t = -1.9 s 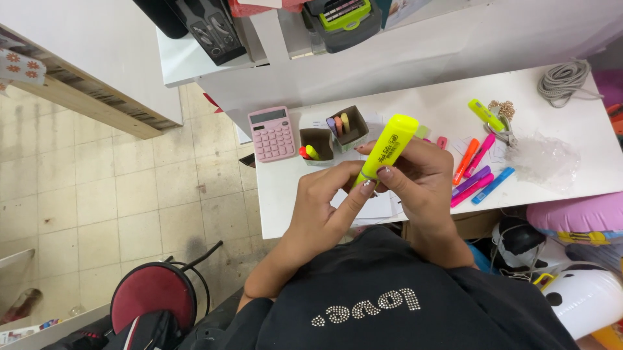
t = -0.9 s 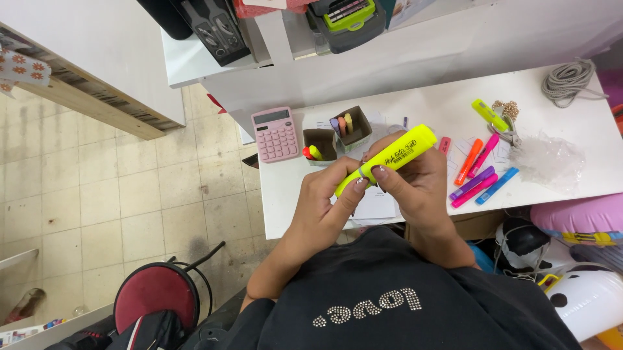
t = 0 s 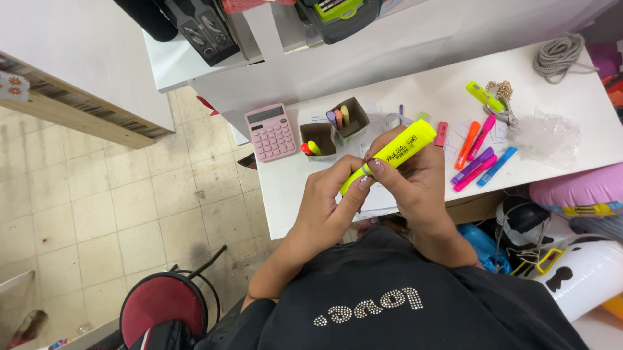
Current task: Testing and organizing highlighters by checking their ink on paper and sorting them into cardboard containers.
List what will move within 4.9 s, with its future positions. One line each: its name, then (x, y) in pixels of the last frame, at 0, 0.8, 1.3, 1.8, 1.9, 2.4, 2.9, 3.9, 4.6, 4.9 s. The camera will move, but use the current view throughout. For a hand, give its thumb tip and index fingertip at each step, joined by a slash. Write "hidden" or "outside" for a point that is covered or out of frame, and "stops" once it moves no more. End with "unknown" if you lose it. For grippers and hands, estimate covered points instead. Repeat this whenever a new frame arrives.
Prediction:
yellow highlighter: (390, 156) (356, 165) (358, 153) (365, 161) (365, 162) (366, 169) (366, 175) (388, 141) (374, 146) (373, 150)
left hand: (366, 179)/(375, 180) (336, 177)/(344, 188) (343, 163)/(353, 174) (350, 166)/(355, 174) (349, 169)/(354, 176) (351, 175)/(353, 182) (353, 181)/(353, 188) (360, 190)/(357, 183) (353, 177)/(349, 171) (353, 178)/(350, 171)
right hand: (378, 159)/(371, 149) (345, 163)/(338, 159) (345, 159)/(342, 155) (357, 164)/(354, 162) (356, 165)/(353, 163) (356, 172)/(352, 169) (357, 179)/(355, 177) (380, 139)/(375, 140) (359, 149)/(360, 149) (357, 154)/(359, 154)

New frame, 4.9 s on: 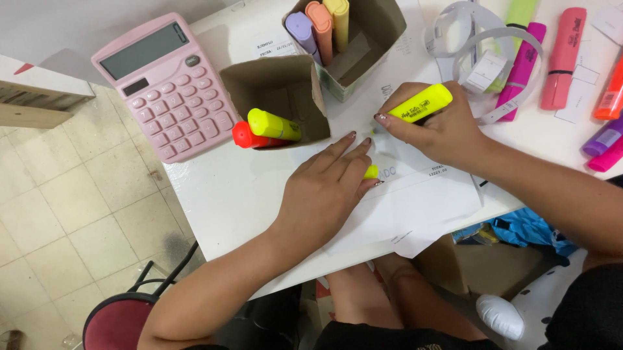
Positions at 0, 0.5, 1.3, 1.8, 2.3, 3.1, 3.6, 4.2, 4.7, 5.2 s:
yellow highlighter: (415, 107) (412, 112) (441, 121) (398, 159) (395, 182) (353, 156) (305, 116) (301, 97) stops
yellow highlighter: (274, 125) (274, 125) (274, 125) (274, 125) (274, 125) (274, 125) (274, 125) (274, 125) (299, 116) (329, 104)
small open cardboard container: (275, 101) (275, 101) (275, 101) (275, 101) (275, 101) (275, 101) (273, 104) (285, 104) (274, 114) (273, 102)
left hand: (375, 177)/(365, 162) (375, 175)/(364, 163) (371, 174)/(359, 156) (376, 184)/(354, 171) (380, 201)/(362, 178) (361, 201)/(326, 161) (319, 135)/(223, 106) (326, 135)/(252, 98) (322, 135)/(231, 100) (326, 133)/(242, 93)
right hand: (379, 119)/(382, 118) (375, 122)/(377, 123) (446, 111)/(396, 127) (394, 168)/(380, 151) (397, 187)/(382, 174) (360, 190)/(341, 158) (307, 127)/(292, 85) (285, 73)/(283, 82) (273, 95)/(261, 107) (289, 125)/(278, 117)

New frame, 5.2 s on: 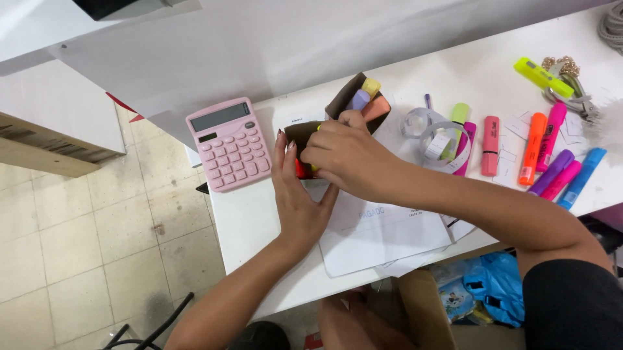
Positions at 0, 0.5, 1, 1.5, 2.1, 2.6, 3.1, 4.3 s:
yellow highlighter: (345, 143) (366, 138) (332, 227) (385, 195) (541, 112) (401, 169) (400, 172) (418, 194)
left hand: (337, 174)/(291, 140) (341, 183)/(306, 159) (352, 225)/(347, 199) (369, 218)/(366, 205) (365, 230)/(369, 234) (387, 239)/(377, 223) (387, 242)/(376, 227) (366, 214)/(364, 204)
right hand: (313, 166)/(308, 159) (383, 148)/(400, 137) (350, 216)/(349, 204) (375, 190)/(370, 185) (570, 96)/(543, 99) (376, 171)/(374, 168) (379, 181)/(374, 175) (412, 195)/(400, 188)

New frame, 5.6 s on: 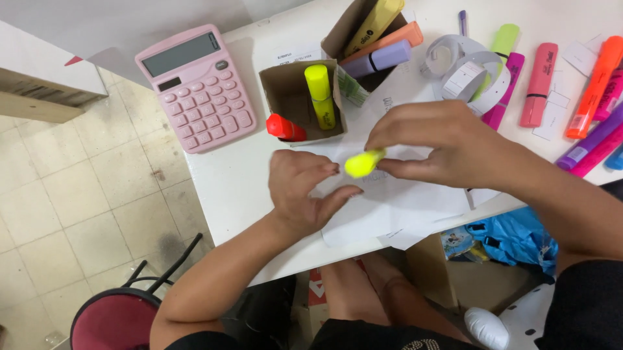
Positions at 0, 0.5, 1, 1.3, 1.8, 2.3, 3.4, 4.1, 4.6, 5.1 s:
yellow highlighter: (364, 162) (334, 100) (321, 105) (312, 100) stops
red-orange highlighter: (284, 128) (285, 125) (293, 141) (313, 158) (369, 161) (393, 168) outside (421, 122) stops
left hand: (359, 189)/(334, 167) (284, 129)/(278, 98) (297, 152)/(281, 153) (286, 182)/(260, 197) (370, 180)/(352, 160) (373, 193)/(371, 198) (379, 235)/(374, 230) (390, 227)/(388, 204) (390, 224)/(384, 204) (392, 225)/(383, 205)
right hand: (375, 171)/(368, 152) (331, 119)/(332, 83) (330, 98)/(321, 82) (372, 117)/(332, 116) (350, 177)/(348, 161) (358, 180)/(367, 182) outside (391, 134)/(389, 132) stops

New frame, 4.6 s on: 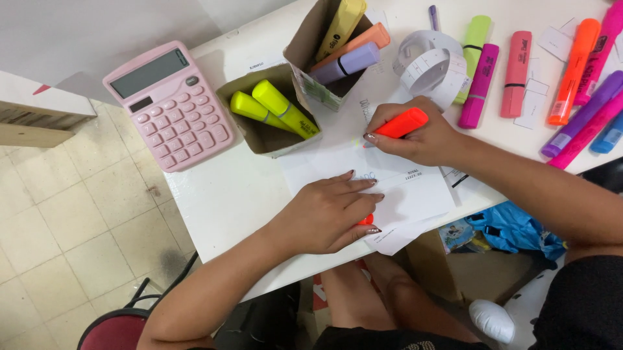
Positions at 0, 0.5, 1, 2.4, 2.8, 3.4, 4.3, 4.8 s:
yellow highlighter: (285, 109) (285, 109) (285, 109) (285, 109) (285, 109) (285, 109) (279, 105) (267, 110)
red-orange highlighter: (399, 125) (397, 123) (409, 104) (373, 169) (369, 185) (295, 109) (251, 125) (251, 125)
left hand: (377, 229)/(370, 208) (379, 230)/(369, 210) (353, 193)/(345, 183) (350, 185)/(344, 173) (354, 199)/(346, 181) (356, 207)/(353, 192) (301, 149)/(208, 127) (296, 146)/(219, 114)
right hand: (370, 136)/(373, 139) (369, 132)/(371, 136) (379, 122)/(389, 115) (375, 173)/(370, 159) (377, 193)/(374, 178) (289, 126)/(283, 103) (296, 118)/(279, 83) (276, 124)/(280, 104)

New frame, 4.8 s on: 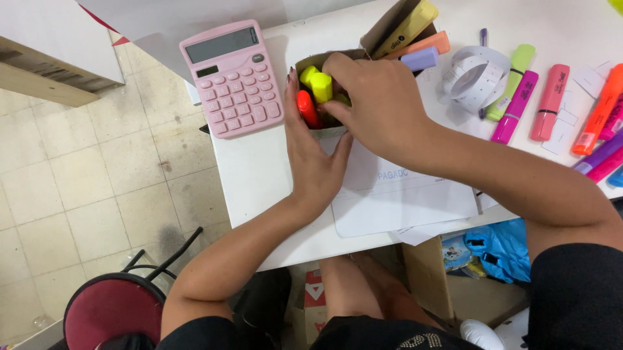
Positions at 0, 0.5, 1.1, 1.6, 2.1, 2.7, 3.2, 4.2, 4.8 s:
yellow highlighter with barcode label: outside outside outside outside outside outside outside (588, 17) outside
left hand: (347, 126)/(290, 83) (344, 121)/(287, 83) (353, 125)/(317, 79) (366, 141)/(347, 112) (440, 170)/(453, 167) outside outside outside outside
right hand: (329, 104)/(340, 86) (340, 110)/(324, 76) (341, 102)/(323, 77) (434, 100)/(424, 89) (603, 137)/outside outside outside outside outside

